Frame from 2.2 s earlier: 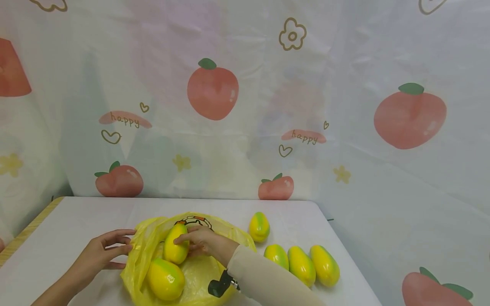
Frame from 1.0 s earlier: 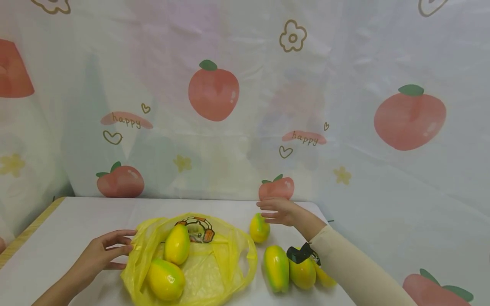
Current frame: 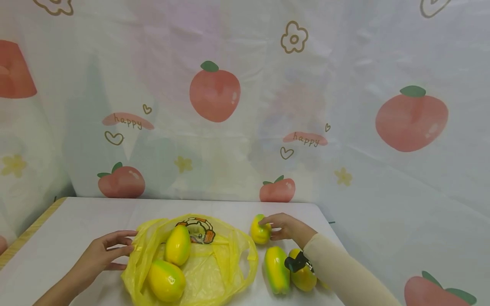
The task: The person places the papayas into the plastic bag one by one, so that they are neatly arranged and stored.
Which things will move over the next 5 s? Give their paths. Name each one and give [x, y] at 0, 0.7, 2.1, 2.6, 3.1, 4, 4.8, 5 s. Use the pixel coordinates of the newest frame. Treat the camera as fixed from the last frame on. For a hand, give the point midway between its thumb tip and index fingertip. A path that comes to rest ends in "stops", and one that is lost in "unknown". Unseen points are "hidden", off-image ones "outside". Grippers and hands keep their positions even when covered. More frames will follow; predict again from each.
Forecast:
yellow-green papaya: [260, 229] [261, 230] [262, 224] [261, 225] [256, 227] [248, 233] [236, 242] [233, 245]
right hand: [272, 222] [274, 224] [274, 220] [273, 222] [269, 222] [262, 229] [251, 237] [247, 239]

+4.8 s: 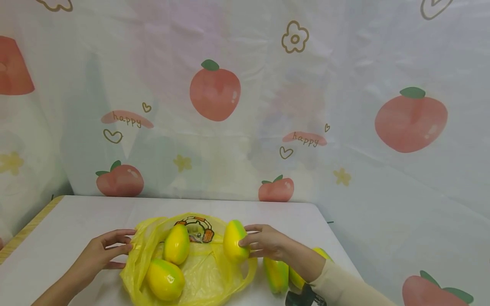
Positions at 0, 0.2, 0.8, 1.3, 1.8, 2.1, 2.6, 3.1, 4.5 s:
yellow-green papaya: [236, 241] [232, 244] [222, 251] [213, 259] [202, 269] [198, 275] [190, 279] [184, 281] [183, 280]
right hand: [250, 236] [246, 238] [237, 245] [229, 253] [219, 260] [214, 265] [206, 268] [200, 270] [206, 263]

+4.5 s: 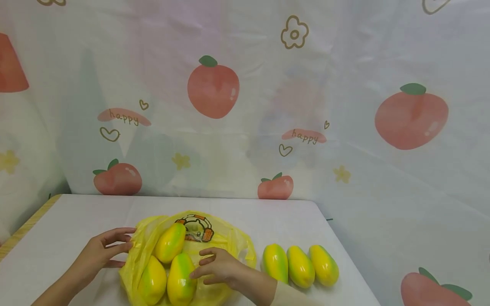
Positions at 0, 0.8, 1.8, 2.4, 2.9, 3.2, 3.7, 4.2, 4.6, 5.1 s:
right hand: [205, 262] [268, 219] [340, 226] [340, 245] [337, 254] [336, 256] [334, 258] [336, 258] [337, 259] [338, 252]

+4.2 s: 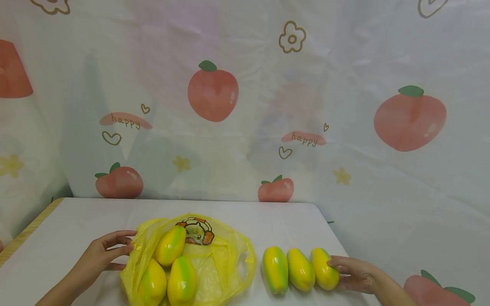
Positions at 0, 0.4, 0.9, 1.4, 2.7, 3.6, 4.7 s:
yellow-green papaya: [325, 269] [325, 269] [325, 261] [322, 255] [293, 237] [263, 233] [233, 236]
right hand: [337, 261] [339, 261] [339, 254] [336, 246] [307, 229] [277, 224] [247, 228]

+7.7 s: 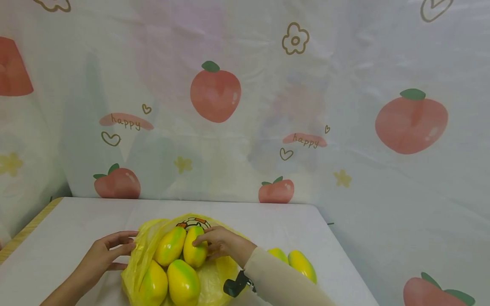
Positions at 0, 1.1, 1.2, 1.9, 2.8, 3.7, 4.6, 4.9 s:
right hand: [208, 238] [237, 220] [249, 217] [309, 226] [314, 255] [312, 261] [315, 256] [317, 252]

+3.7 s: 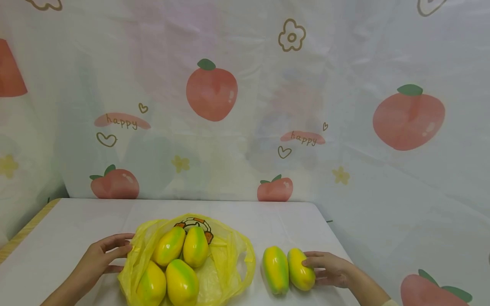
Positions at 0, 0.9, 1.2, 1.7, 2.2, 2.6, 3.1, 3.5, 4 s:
yellow-green papaya: [301, 269] [303, 264] [304, 261] [303, 257] [298, 254] [290, 253] [275, 253] [263, 254] [249, 260]
right hand: [311, 259] [315, 254] [316, 250] [315, 245] [311, 242] [303, 241] [289, 242] [276, 243] [264, 247]

